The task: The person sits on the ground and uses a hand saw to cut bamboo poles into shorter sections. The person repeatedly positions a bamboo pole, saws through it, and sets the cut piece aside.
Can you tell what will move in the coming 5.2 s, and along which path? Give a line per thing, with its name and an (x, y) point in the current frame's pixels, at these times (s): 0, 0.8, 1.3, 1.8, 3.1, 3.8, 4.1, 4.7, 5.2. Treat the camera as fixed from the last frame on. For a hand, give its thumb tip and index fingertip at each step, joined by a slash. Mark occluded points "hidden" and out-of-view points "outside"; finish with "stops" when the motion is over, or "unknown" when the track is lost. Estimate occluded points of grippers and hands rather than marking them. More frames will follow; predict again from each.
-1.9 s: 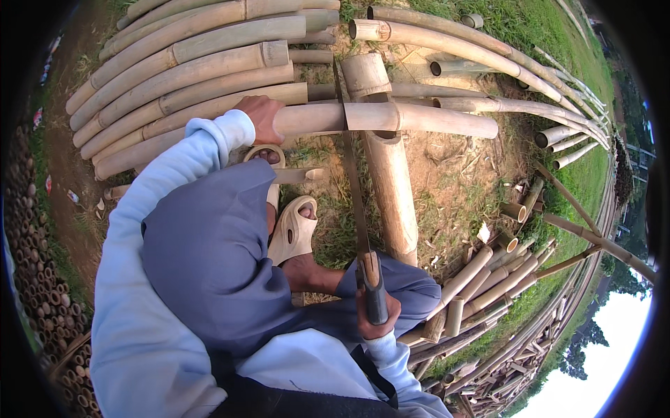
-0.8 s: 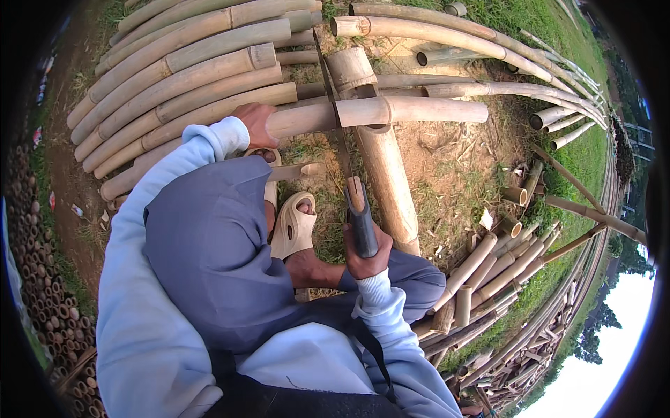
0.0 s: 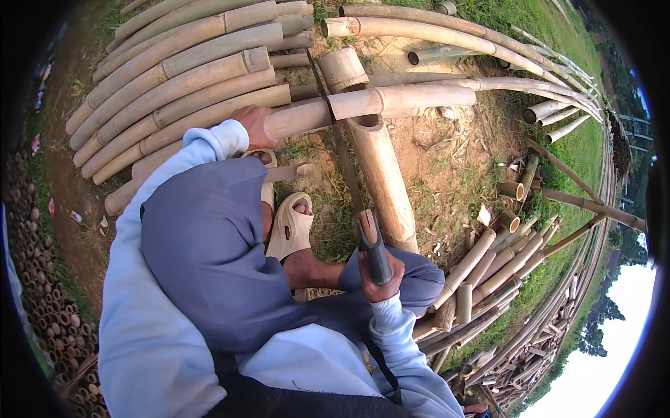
hand saw: (349, 176) (356, 186) (377, 215) (448, 194) (438, 190) (436, 198) stops
thick bamboo section: (232, 134) (231, 140) (205, 155) (174, 20) (188, 10) stops
short bamboo tube: (403, 98) (401, 97) (400, 111) (400, 111) (400, 111) (403, 112) (475, 176) (449, 362) (437, 351)
left hand: (274, 144)/(269, 127) (275, 147)/(270, 130) (264, 158)/(258, 133) (246, 14)/outside (360, 274)/(392, 244) (360, 273)/(390, 244) (365, 267)/(395, 238) (342, 246)/(375, 226) (286, 165)/(312, 130)
right hand: (362, 259)/(366, 250) (373, 265)/(377, 253) (394, 307)/(399, 299) (424, 293)/(441, 273) (395, 155)/(403, 154) (422, 108)/(406, 116) (488, 165)/(470, 155) (443, 355)/(440, 359) (430, 343)/(434, 352)

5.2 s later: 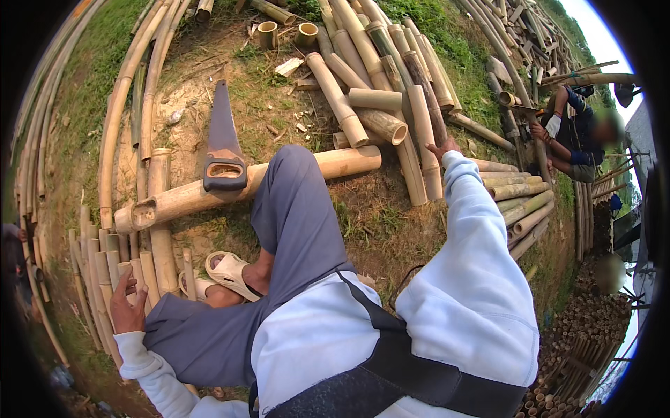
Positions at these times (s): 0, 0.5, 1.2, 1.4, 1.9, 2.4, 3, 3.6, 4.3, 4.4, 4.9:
short bamboo tube: (425, 143) (411, 139) stops
long bamboo pole: (155, 68) (155, 68) (155, 68) (155, 68) (155, 68) (145, 64) (172, 30) (168, 28) (130, 87) (129, 86) (61, 164)
left hand: (142, 291)/(130, 273) (140, 350)/(134, 341) (157, 358)/(148, 349) (152, 350)/(135, 347) (148, 354)/(136, 346) (138, 353)/(134, 344) (148, 361)/(140, 351) (147, 351)/(138, 345) (175, 179)/(165, 185) (168, 184)/(160, 187) (109, 285)/(107, 275)
right hand: (422, 147)/(441, 141) (358, 185)/(367, 164) (280, 194)/(296, 146) (269, 187)/(275, 145) (208, 150)/(214, 143) (149, 142)/(168, 133) (184, 88)/(188, 97) (173, 100)/(178, 100) (163, 259)/(167, 226) (170, 262)/(167, 231) (203, 188)/(202, 177)

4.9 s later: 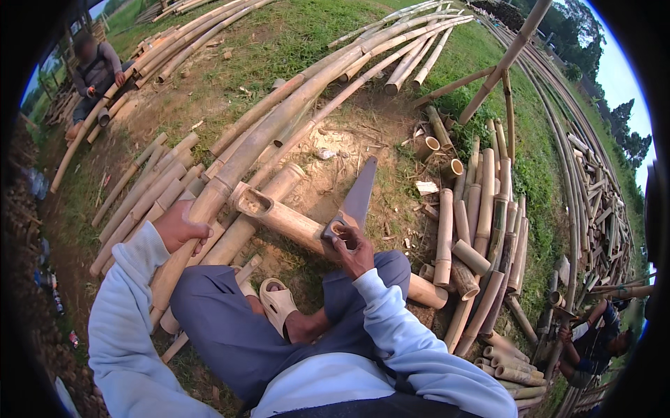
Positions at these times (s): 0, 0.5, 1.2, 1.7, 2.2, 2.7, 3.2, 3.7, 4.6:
long bamboo pole: (283, 115) (316, 104) (254, 13) outside (277, 116) (263, 143) (229, 176) (217, 212) (240, 205)
left hand: (212, 232)/(212, 221) (192, 272)/(190, 245) (66, 140)/(65, 104) unknown
right hand: (336, 238)/(340, 229) (328, 247)/(331, 235) (339, 256)/(347, 239) (335, 257)/(342, 240) (340, 261)/(345, 244) (345, 261)/(349, 244) (355, 260)/(359, 244) (346, 252)/(352, 235) (349, 247)/(358, 231)

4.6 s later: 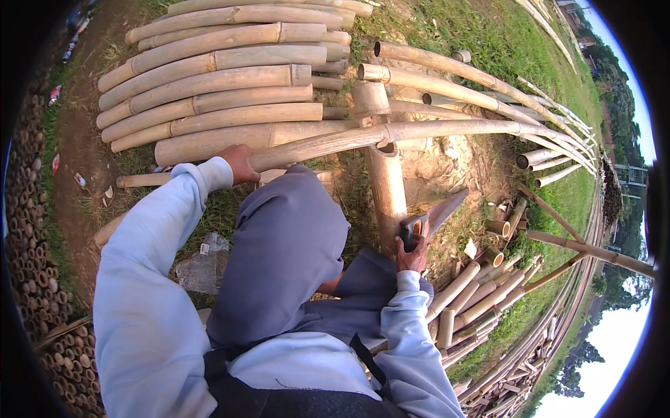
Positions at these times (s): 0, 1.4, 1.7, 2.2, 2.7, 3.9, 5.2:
hand saw: (431, 217) (367, 157) (360, 147) (358, 145) (359, 148) (367, 114) (371, 138)
long bamboo pole: (385, 133) (379, 128) (378, 129) (379, 127) (380, 127) (395, 98) (385, 90)
left hand: (255, 178)/(249, 159) (254, 165)/(253, 138) (251, 166)/(252, 138) (253, 163)/(252, 137) (252, 162)/(252, 137) (247, 134)/(245, 105) (247, 119)/(247, 92)
right hand: (397, 239)/(414, 235) (381, 227)/(387, 227) (367, 220)/(371, 217) (364, 224)/(367, 217) (368, 222)/(370, 220) (370, 187)/(372, 185) (379, 219)/(383, 208)

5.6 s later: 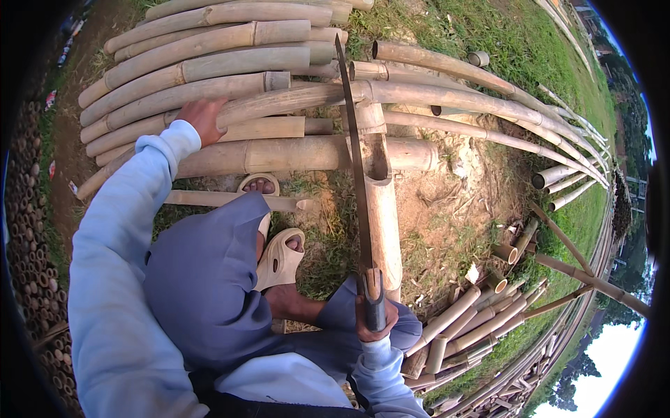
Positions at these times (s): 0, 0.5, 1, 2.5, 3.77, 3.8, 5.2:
hand saw: (360, 188) (361, 189) (360, 182) (356, 151) (357, 131) (358, 133) (357, 178)
right hand: (362, 286)/(368, 273) (366, 289)/(370, 277) (360, 280)/(364, 273) (355, 244)/(359, 240) (357, 219)/(358, 218) (355, 219)/(357, 218) (352, 269)/(355, 264)

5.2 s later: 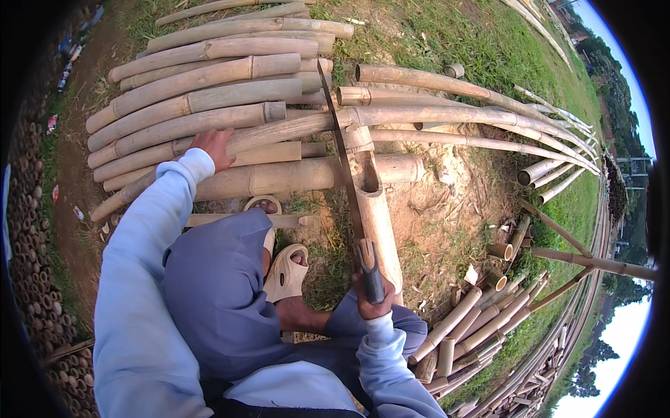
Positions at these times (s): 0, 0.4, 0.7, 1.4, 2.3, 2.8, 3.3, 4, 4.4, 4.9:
hand saw: (351, 193) (345, 128) (351, 222) (355, 196) (361, 218) (397, 279) (406, 258) (340, 149) (355, 204) (358, 202)
long bamboo pole: (372, 115) (379, 117) (368, 116) (377, 128) (385, 120) (393, 129) (399, 126) (390, 135) (460, 139) (460, 139)
left hand: (230, 156)/(228, 129) (237, 157)/(236, 129) (234, 163)/(230, 135) (236, 172)/(235, 145) (243, 178)/(239, 152) (242, 177)/(239, 150) (245, 174)/(244, 149) (254, 197)/(255, 177) (241, 193)/(242, 185) (234, 191)/(237, 178)
right hand: (354, 276)/(356, 272) (352, 206)/(354, 205) (357, 308)/(359, 300) (358, 282)/(364, 274) (374, 292)/(378, 288) (417, 371)/(422, 359) (405, 354)/(416, 342) (360, 227)/(365, 222) (381, 270)/(386, 269) (381, 276)/(386, 277)

